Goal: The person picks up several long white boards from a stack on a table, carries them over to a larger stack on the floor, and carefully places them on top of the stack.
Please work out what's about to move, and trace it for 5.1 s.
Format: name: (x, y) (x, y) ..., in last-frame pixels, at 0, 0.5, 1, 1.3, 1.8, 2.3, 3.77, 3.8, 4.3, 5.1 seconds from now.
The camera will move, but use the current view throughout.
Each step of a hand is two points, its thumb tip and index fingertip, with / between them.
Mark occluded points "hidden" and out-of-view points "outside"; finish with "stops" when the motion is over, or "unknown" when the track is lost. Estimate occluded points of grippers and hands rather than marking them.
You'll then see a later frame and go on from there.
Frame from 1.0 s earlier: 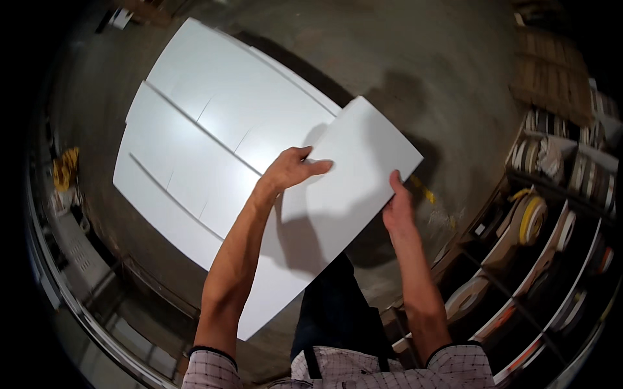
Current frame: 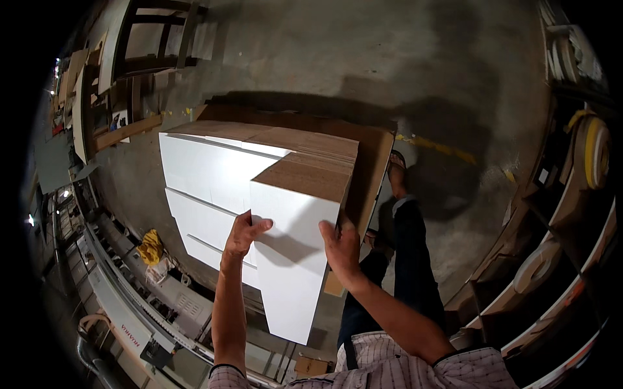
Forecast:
bunch of long white boards: (292, 253) (296, 252) (299, 253) (296, 252) (296, 245) (294, 249) (336, 245) (334, 250) (330, 270) (338, 270)
left hand: (270, 223)/(267, 221) (276, 232)/(273, 223) (277, 232)/(274, 219) (249, 182)/(275, 188) (260, 162)/(287, 175) (264, 163)/(290, 170) (289, 335)/(302, 321) (288, 332)/(301, 317) (288, 325)/(295, 312) (294, 321)/(299, 313)
right hand: (324, 221)/(327, 214) (328, 234)/(336, 222) (332, 233)/(337, 222) (363, 189)/(356, 186) (357, 188)/(355, 182) (361, 189)/(358, 188) unknown

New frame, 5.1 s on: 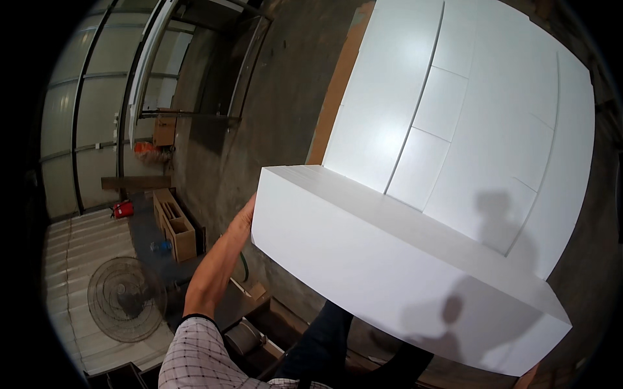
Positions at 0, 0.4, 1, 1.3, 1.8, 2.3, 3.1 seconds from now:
bunch of long white boards: (396, 281) (397, 284) (395, 277) (398, 278) (351, 266) stops
left hand: (278, 187)/(291, 188) (279, 187)/(290, 188) (281, 189)/(291, 187) (285, 188)/(297, 187) (260, 244)/(293, 236) (322, 242)/(344, 229) (293, 308)/(304, 311)

